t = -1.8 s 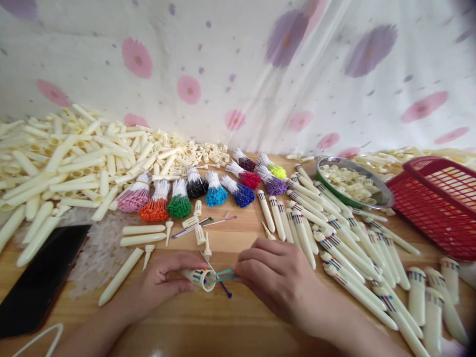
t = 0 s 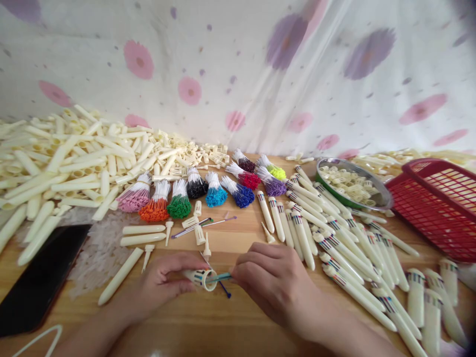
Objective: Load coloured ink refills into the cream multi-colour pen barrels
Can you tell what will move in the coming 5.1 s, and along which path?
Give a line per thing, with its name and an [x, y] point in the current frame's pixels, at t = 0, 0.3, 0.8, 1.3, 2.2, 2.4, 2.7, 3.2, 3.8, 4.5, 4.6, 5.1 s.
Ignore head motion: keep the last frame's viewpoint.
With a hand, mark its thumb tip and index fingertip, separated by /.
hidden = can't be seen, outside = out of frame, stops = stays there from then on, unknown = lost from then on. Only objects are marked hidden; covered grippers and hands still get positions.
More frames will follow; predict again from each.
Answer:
cream multi-colour pen barrel: [199, 278] [200, 275] [198, 273] [198, 274] [198, 274] [195, 269] [190, 262] [180, 250] [181, 248] [179, 247] [180, 247] [189, 249]
teal tweezers: [226, 276] [225, 276] [226, 272] [227, 273] [227, 274] [232, 261] [234, 236] [224, 240] stops
red-tipped ink refill: hidden hidden hidden hidden hidden hidden hidden hidden hidden hidden [251, 177] [230, 226]
left hand: [196, 286]/[206, 268] [197, 282]/[205, 267] [198, 281]/[204, 265] [198, 281]/[205, 263] [198, 280]/[205, 265] [195, 277]/[201, 262] [189, 269]/[191, 253] [187, 258]/[184, 243] [181, 254]/[183, 241] [182, 253]/[184, 240] [183, 253]/[184, 240] [185, 256]/[191, 240]
right hand: [242, 272]/[238, 285] [246, 280]/[238, 284] [241, 272]/[236, 282] [240, 272]/[235, 281] [238, 271]/[233, 284] [237, 256]/[237, 262] [233, 238]/[237, 238] [253, 195]/[254, 203] [233, 206]/[233, 189] [244, 177]/[245, 179] [246, 177]/[246, 184] [250, 218]/[264, 232]

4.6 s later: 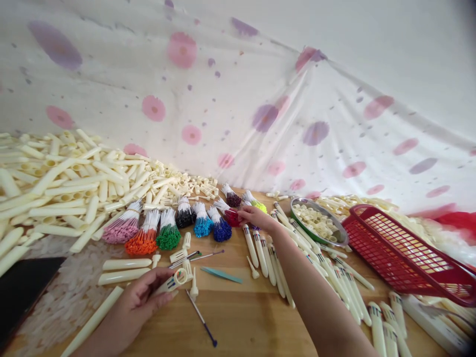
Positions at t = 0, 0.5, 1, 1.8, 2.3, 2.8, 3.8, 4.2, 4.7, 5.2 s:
cream multi-colour pen barrel: [172, 284] [179, 286] [187, 293] [185, 295] [183, 305] [181, 304] [189, 327] [188, 327] [189, 326] [188, 312]
teal tweezers: [222, 275] [222, 275] [222, 275] [222, 275] [222, 275] [213, 279] [219, 306] [218, 307] [219, 310] [223, 299]
red-tipped ink refill: [239, 211] [224, 260] [212, 286] [203, 293] [192, 310] [187, 312] [199, 321] [198, 324] [201, 324] hidden
left hand: [175, 290]/[175, 276] [175, 295]/[182, 275] [177, 301]/[193, 279] [180, 303]/[194, 281] [176, 310]/[190, 292] [181, 306]/[184, 295] [187, 329]/[205, 328] [186, 328]/[204, 323] [185, 327]/[204, 324] [184, 323]/[196, 299]
right hand: [235, 211]/[235, 217] [242, 252]/[254, 266] [227, 277]/[238, 284] [201, 285]/[213, 301] [215, 288]/[215, 292] [219, 281]/[220, 278] [230, 303]/[217, 302] [229, 303]/[219, 308] [232, 304]/[224, 314] [223, 299]/[224, 308]

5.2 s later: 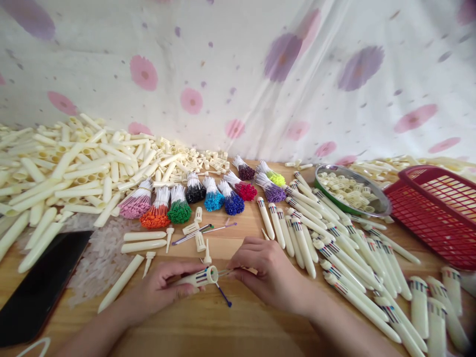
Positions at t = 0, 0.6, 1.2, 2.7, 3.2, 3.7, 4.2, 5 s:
cream multi-colour pen barrel: [199, 279] [198, 275] [191, 252] [189, 257] [190, 257] [190, 255] [194, 261] [199, 265]
teal tweezers: [231, 270] [230, 264] [242, 246] stops
dark-tipped ink refill: hidden hidden hidden hidden [266, 185] [224, 228] [233, 246] [220, 260]
left hand: [196, 288]/[207, 267] [194, 280]/[202, 265] [189, 259]/[193, 247] [189, 262]/[194, 251] [188, 263]/[192, 250] [185, 262]/[194, 248] [185, 265]/[197, 253] [188, 269]/[203, 257]
right hand: [232, 270]/[232, 278] [238, 260]/[233, 261] [250, 184]/[253, 186] [248, 168]/[253, 164] [269, 191]/[267, 199] [244, 232]/[234, 230] [265, 240]/[255, 243] [247, 252]/[240, 258]

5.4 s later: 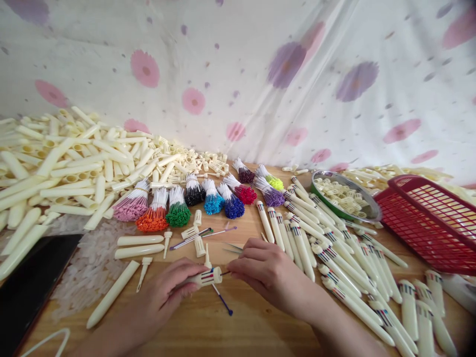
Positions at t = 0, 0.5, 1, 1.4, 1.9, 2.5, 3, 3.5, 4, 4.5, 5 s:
cream multi-colour pen barrel: [204, 279] [197, 274] [190, 267] [190, 267] [190, 267] [196, 277] [199, 283] [199, 299] stops
teal tweezers: [237, 249] [241, 250] [236, 234] [241, 256] [241, 258] [231, 271] [225, 282] [222, 303] [227, 303] stops
dark-tipped ink refill: [223, 273] [217, 268] [209, 259] [209, 257] [209, 257] [211, 272] [213, 283] hidden hidden hidden hidden
left hand: [192, 282]/[207, 270] [188, 280]/[198, 264] [188, 276]/[194, 260] [189, 276]/[195, 260] [190, 276]/[195, 260] [190, 284]/[202, 266] [187, 289]/[207, 269] [192, 300]/[209, 296] [194, 301]/[215, 289] [191, 301]/[210, 293] [195, 305]/[214, 287]
right hand: [234, 271]/[227, 274] [234, 259]/[235, 245] [243, 238]/[237, 233] [236, 258]/[242, 260] [235, 259]/[242, 266] [229, 270]/[238, 280] [231, 277]/[239, 290] [231, 314]/[237, 320] [237, 309]/[247, 317] [236, 301]/[249, 314] [236, 299]/[249, 315]

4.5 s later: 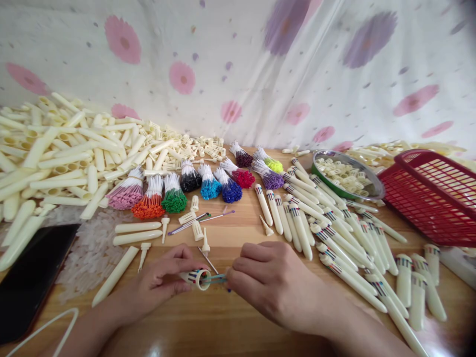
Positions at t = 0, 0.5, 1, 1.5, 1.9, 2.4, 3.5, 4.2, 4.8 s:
cream multi-colour pen barrel: [194, 278] [195, 277] [199, 279] [187, 260] [183, 248] [185, 252] [187, 251] [185, 251] [189, 255]
teal tweezers: [220, 279] [219, 279] [216, 274] [234, 223] [247, 235] stops
bundle of dark brown refills: [242, 157] [242, 157] [242, 157] [242, 157] [242, 157] [237, 152] [248, 176] stops
left hand: [189, 282]/[207, 273] [192, 285]/[210, 268] [193, 288]/[213, 267] [192, 272]/[196, 254] [188, 259]/[190, 244] [191, 262]/[192, 249] [190, 259]/[194, 247] [188, 258]/[194, 249] [190, 262]/[196, 251]
right hand: [230, 280]/[243, 291] [229, 278]/[243, 292] [231, 269]/[239, 283] [240, 225]/[244, 226] [249, 198]/[255, 202] [234, 151]/[240, 146] [254, 160]/[254, 157] [238, 157]/[241, 154] [257, 148]/[255, 148]

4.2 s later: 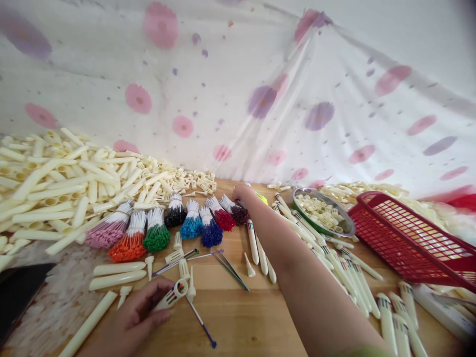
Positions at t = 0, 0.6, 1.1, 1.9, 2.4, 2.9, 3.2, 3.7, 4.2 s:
cream multi-colour pen barrel: [171, 297] [175, 301] [174, 299] [175, 302] [171, 282] [202, 259] [197, 258] [197, 263] [190, 275]
purple-tipped ink refill: hidden [246, 178] [239, 173] [236, 196] [233, 222] [229, 235] [229, 233] [235, 236] [247, 238]
purple-tipped ink refill: hidden hidden [235, 194] [244, 225] [229, 265] [210, 281] [218, 284] [213, 286] [215, 299]
left hand: [174, 305]/[180, 294] [175, 310]/[182, 295] [174, 309]/[181, 294] [175, 310]/[180, 296] [186, 292]/[187, 282] [216, 258]/[215, 256] [214, 256]/[213, 255] [223, 266]/[219, 251] [219, 273]/[222, 250]
right hand: [229, 192]/[231, 189] [246, 186]/[244, 186] [231, 183]/[233, 180] [243, 210]/[248, 211] [228, 232]/[233, 237] [218, 249]/[222, 253] [221, 246]/[224, 252] [227, 249]/[231, 256] [238, 250]/[239, 255]

